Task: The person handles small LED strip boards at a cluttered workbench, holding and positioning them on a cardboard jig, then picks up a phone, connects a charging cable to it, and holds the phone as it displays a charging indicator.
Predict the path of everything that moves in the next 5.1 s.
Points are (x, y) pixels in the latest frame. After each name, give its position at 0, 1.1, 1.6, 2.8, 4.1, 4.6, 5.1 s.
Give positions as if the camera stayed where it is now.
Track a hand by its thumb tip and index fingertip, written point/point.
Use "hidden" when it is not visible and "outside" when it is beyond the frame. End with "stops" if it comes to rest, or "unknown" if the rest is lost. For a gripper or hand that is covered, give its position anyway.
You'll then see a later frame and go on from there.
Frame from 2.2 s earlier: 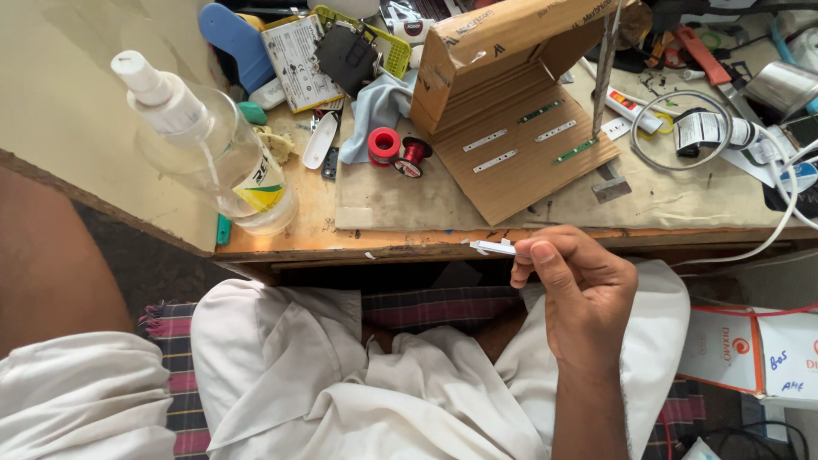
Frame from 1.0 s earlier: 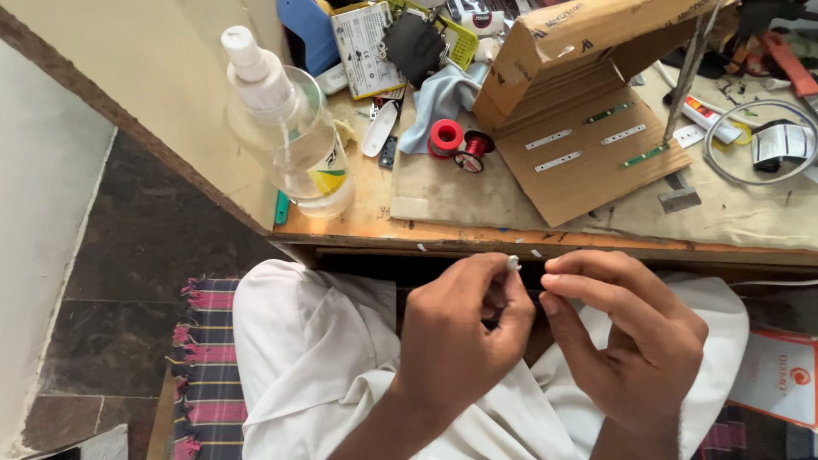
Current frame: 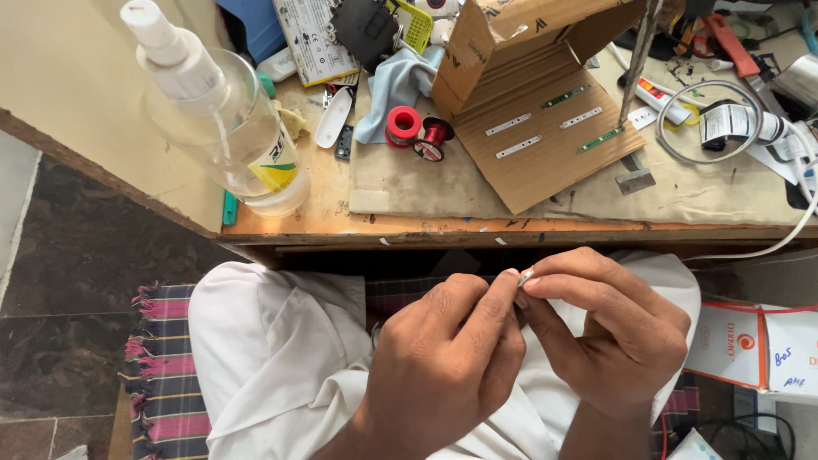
green LED strip board with white backing: (524, 279) (526, 284) (502, 274) (532, 271) (536, 276) (532, 271) (528, 280)
left hand: (512, 314)/(512, 271) (513, 310)/(521, 281) (498, 290)/(502, 266) (513, 302)/(528, 259) (519, 302)/(533, 261) (520, 296)/(528, 261) (521, 300)/(528, 274)
right hand: (521, 286)/(539, 275) (525, 291)/(540, 264) (533, 272)/(539, 253) (528, 282)/(549, 268) (531, 279)/(554, 271) (529, 279)/(552, 270) (533, 285)/(542, 262)

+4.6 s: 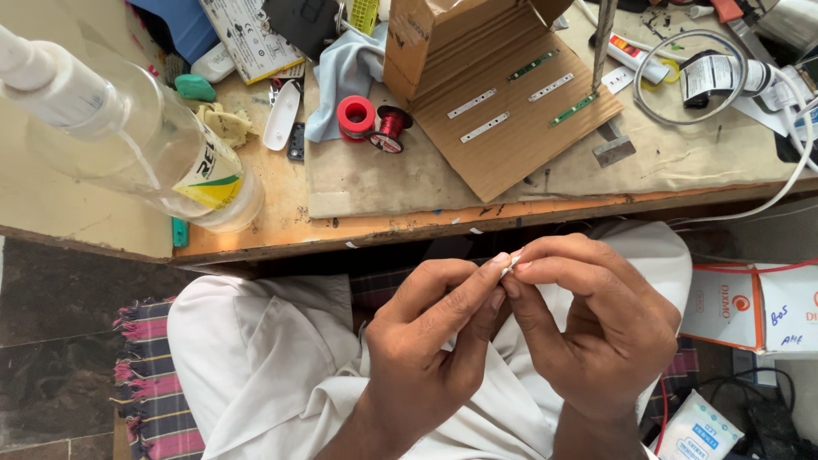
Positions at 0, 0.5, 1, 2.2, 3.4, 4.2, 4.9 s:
green LED strip board with white backing: (510, 264) (507, 273) (499, 266) (474, 276) (468, 293) (476, 269) (473, 248)
left hand: (500, 292)/(503, 256) (501, 296)/(505, 268) (488, 285)/(493, 264) (468, 289)/(466, 275) (454, 309)/(465, 286) (462, 284)/(466, 265) (465, 267)/(453, 230)
right hand: (508, 272)/(530, 262) (513, 277)/(521, 253) (519, 254)/(510, 254) (491, 274)/(484, 261) (498, 297)/(487, 283) (490, 272)/(490, 255) (499, 253)/(499, 238)

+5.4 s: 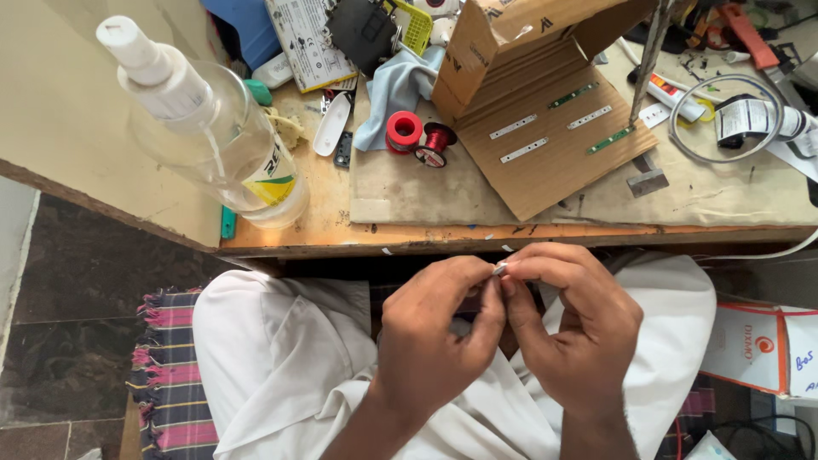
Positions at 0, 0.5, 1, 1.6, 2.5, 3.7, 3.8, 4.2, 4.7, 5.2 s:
green LED strip board with white backing: (498, 270) (521, 290) (525, 291) (526, 291) (526, 293) (526, 291) (526, 290) (526, 284) (517, 276) (509, 269)
left hand: (493, 284)/(488, 268) (507, 305)/(508, 281) (512, 307)/(514, 282) (513, 306)/(513, 282) (517, 304)/(515, 286) (515, 304)/(514, 282) (514, 304)/(513, 283) (511, 302)/(512, 283) (508, 298)/(504, 280) (504, 297)/(498, 276)
right hand: (510, 282)/(518, 269) (520, 289)/(542, 285) (525, 287)/(544, 283) (523, 290)/(545, 287) (521, 291)/(545, 293) (520, 291)/(543, 286) (519, 291)/(541, 284) (523, 286)/(544, 284) (516, 278)/(538, 266) (511, 269)/(530, 258)

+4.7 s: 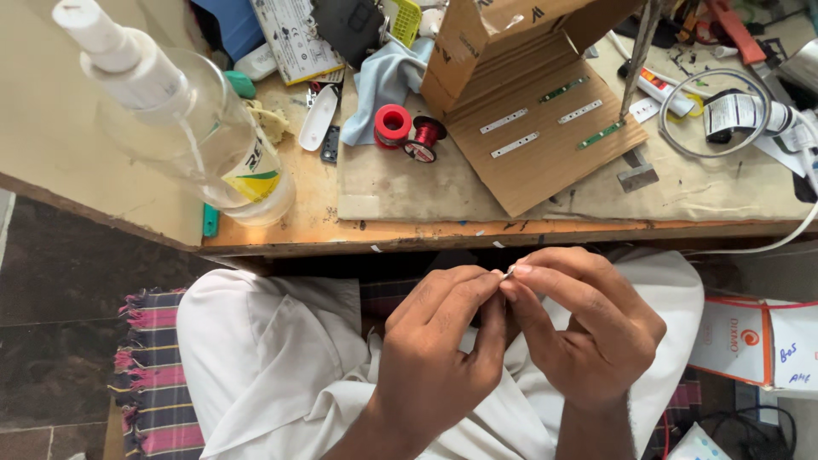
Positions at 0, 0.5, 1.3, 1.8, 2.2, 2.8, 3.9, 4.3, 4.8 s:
green LED strip board with white backing: (507, 272) (500, 265) (491, 223) (461, 241) (474, 269) (482, 280) (476, 269) (465, 271) (504, 202)
left hand: (499, 294)/(494, 277) (495, 294)/(489, 272) (489, 228)/(479, 224) (451, 265)/(444, 249) (463, 294)/(457, 275) (469, 303)/(470, 279) (458, 282)/(484, 261) (449, 284)/(470, 261) (499, 225)/(502, 191)
right hand: (507, 274)/(529, 262) (502, 265)/(520, 253) (481, 213)/(502, 206) (477, 270)/(487, 264) (516, 268)/(504, 246) (506, 263)/(499, 253) (484, 289)/(491, 283) (487, 317)/(488, 313) (712, 219)/(719, 216)

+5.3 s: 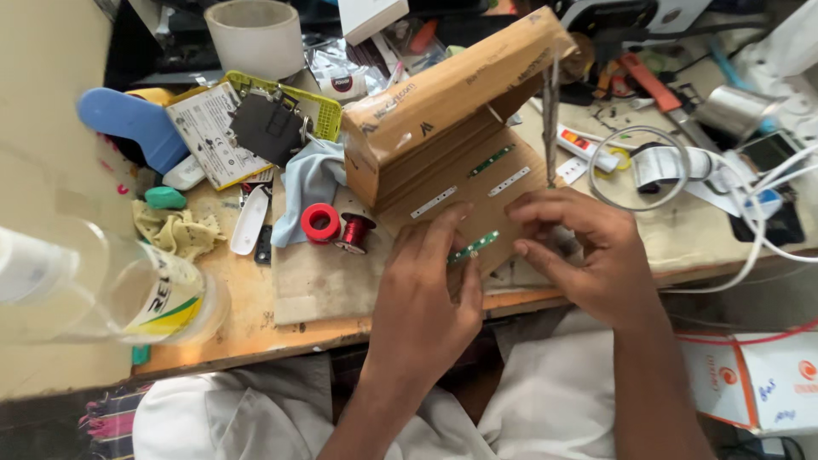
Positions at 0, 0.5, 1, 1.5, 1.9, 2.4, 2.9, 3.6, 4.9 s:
left hand: (471, 266)/(464, 204) (473, 273)/(465, 209) (453, 279)/(450, 230) (450, 285)/(447, 267) (452, 283)/(449, 266) (454, 284)/(450, 269) (454, 285)/(450, 268) (453, 283)/(449, 269) (477, 289)/(474, 270)
right hand: (520, 248)/(517, 216) (505, 252)/(497, 230) (504, 250)/(497, 228) (505, 249)/(494, 227) (506, 249)/(493, 228) (511, 243)/(500, 225) (519, 258)/(507, 238) (504, 248)/(501, 230) (495, 295)/(506, 275)

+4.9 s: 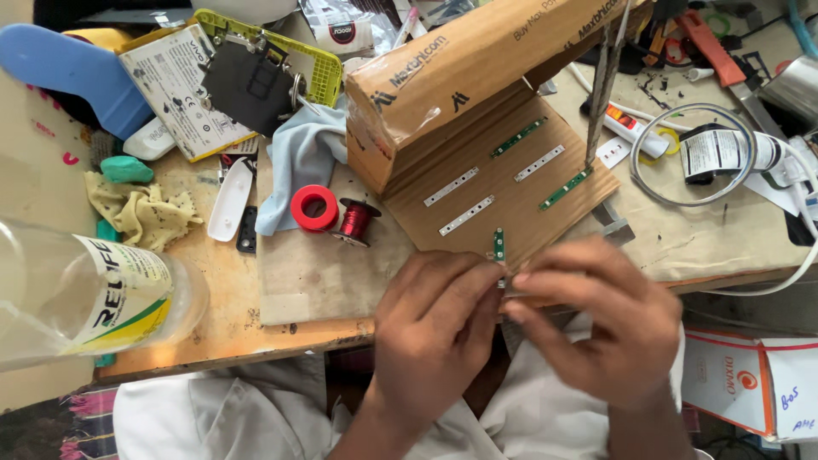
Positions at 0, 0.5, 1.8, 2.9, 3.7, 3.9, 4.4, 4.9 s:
green LED strip board with white backing: (500, 253) (525, 268) (489, 247) (498, 243) (493, 238) stops
left hand: (495, 284)/(494, 265) (494, 290)/(494, 277) (474, 293)/(459, 266) (474, 266)/(466, 255) (473, 265)/(463, 253) unknown
right hand: (514, 291)/(530, 271) (528, 275)/(537, 240) (517, 246)/(510, 222) (540, 236)/(539, 205) (549, 218)/(545, 203) (577, 212)/(568, 199) (532, 253)/(526, 233) (511, 266)/(509, 244)

